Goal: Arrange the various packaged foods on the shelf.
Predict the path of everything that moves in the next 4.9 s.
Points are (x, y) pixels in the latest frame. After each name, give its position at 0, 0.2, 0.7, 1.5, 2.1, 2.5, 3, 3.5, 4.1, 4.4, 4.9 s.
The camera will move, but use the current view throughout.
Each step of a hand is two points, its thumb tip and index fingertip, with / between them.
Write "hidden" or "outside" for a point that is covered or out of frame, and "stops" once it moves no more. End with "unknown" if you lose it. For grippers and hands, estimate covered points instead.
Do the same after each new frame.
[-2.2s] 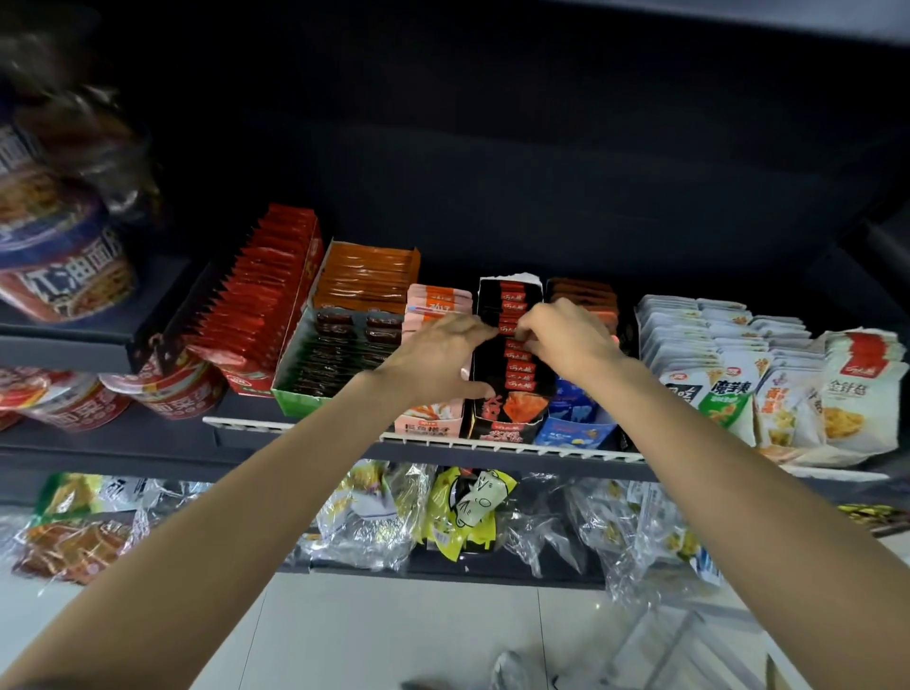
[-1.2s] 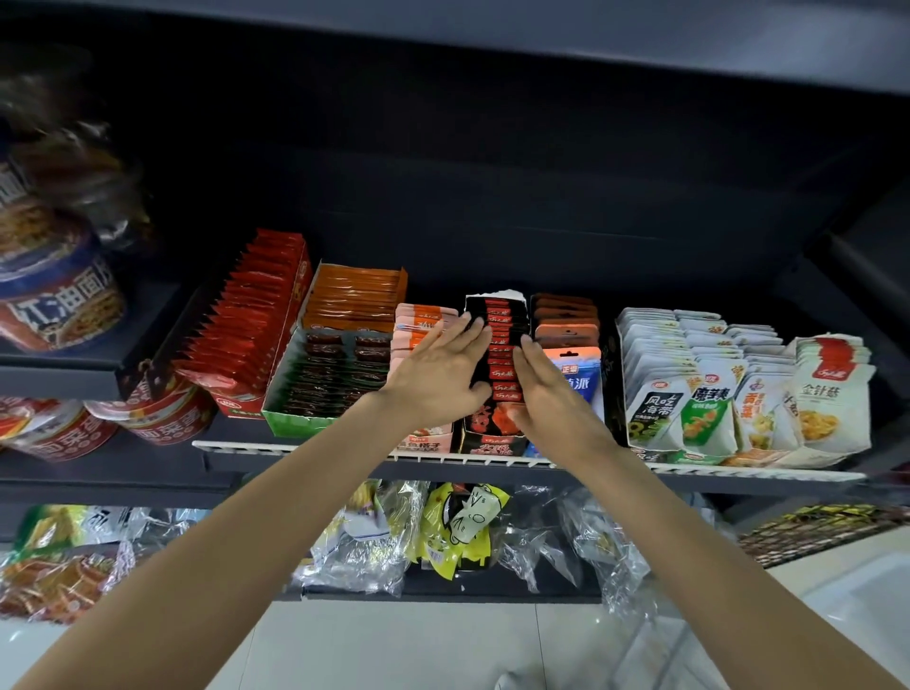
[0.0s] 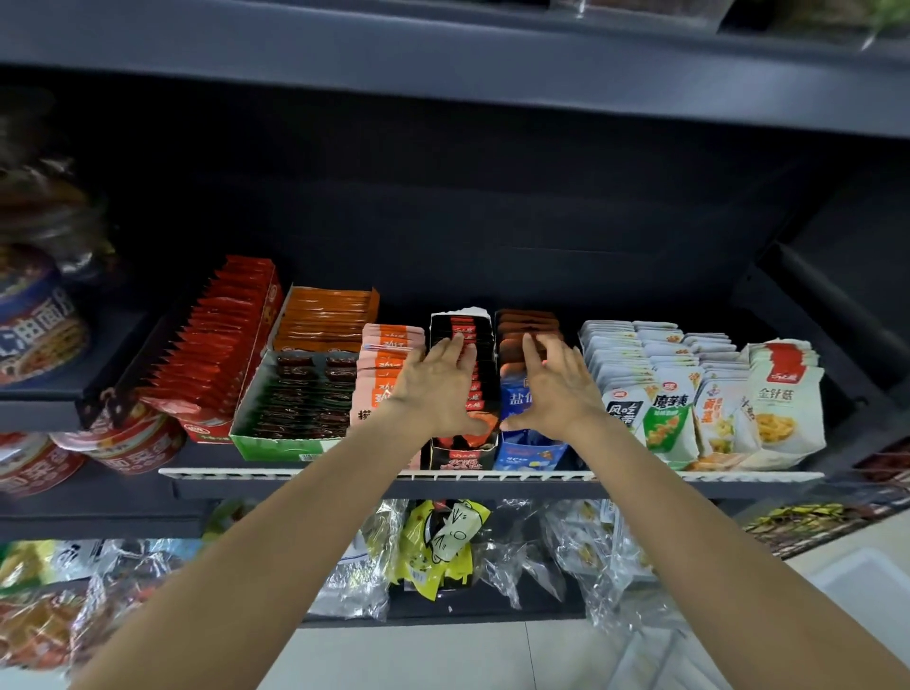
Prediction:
box of blue snack packets with orange tops: (530, 388) (537, 389) (545, 387) (573, 392) stops
left hand: (493, 421)/(474, 335) (508, 414)/(482, 337) (516, 388)/(532, 345) (543, 398)/(548, 351) (523, 414)/(556, 360) (550, 402)/(566, 320) (532, 385)/(555, 333) (543, 353)/(558, 353) (548, 359)/(552, 353) (548, 355)/(552, 333) (543, 345)/(543, 330)
right hand: (495, 420)/(529, 327) (509, 419)/(525, 325) (564, 408)/(571, 380) (570, 441)/(574, 430) (602, 446)/(573, 439) (560, 456)/(565, 448) (552, 462)/(560, 451) (577, 440)/(563, 419) (575, 417)/(561, 362) (594, 441)/(585, 402) (613, 431)/(594, 399)

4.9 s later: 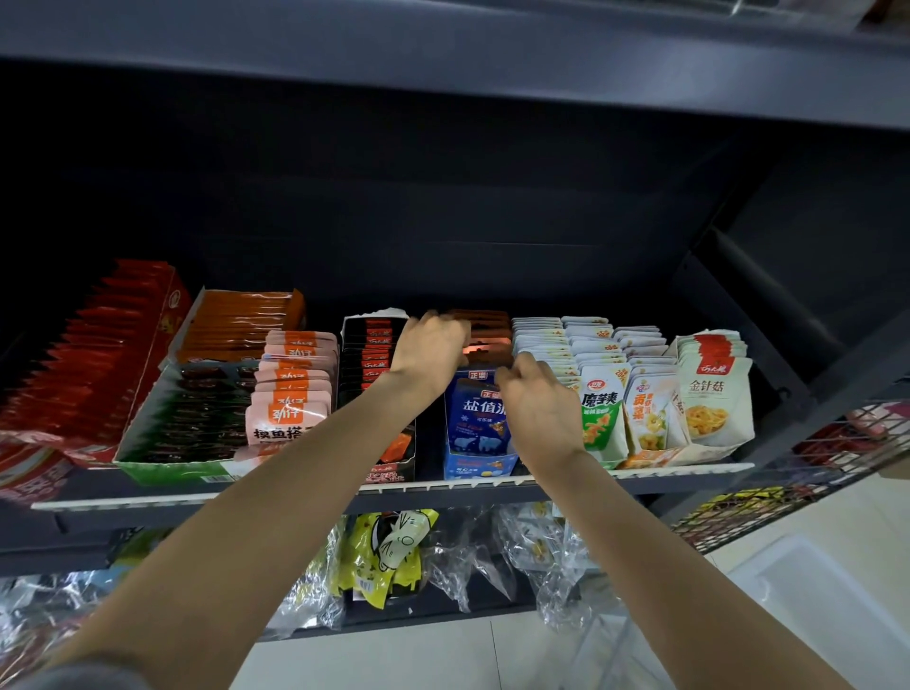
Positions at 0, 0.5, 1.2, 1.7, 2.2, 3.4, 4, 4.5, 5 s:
box of black and red snack packets: (371, 378) (371, 378) (371, 378) (371, 378) (371, 378) (382, 397) (399, 391) (409, 396) (410, 395)
left hand: (462, 347)/(463, 331) (466, 348)/(467, 336) (456, 347)/(484, 320) (451, 371)/(468, 322) (457, 359)/(475, 303) (365, 419)/(382, 357) (376, 420)/(388, 352) (411, 414)/(405, 361) (357, 434)/(336, 364)
right hand: (535, 436)/(513, 403) (522, 439)/(509, 414) (524, 396)/(504, 367) (490, 400)/(470, 389) (494, 392)/(496, 347) (429, 502)/(431, 485) (457, 480)/(448, 474) (436, 465)/(445, 468) (415, 497)/(403, 477)

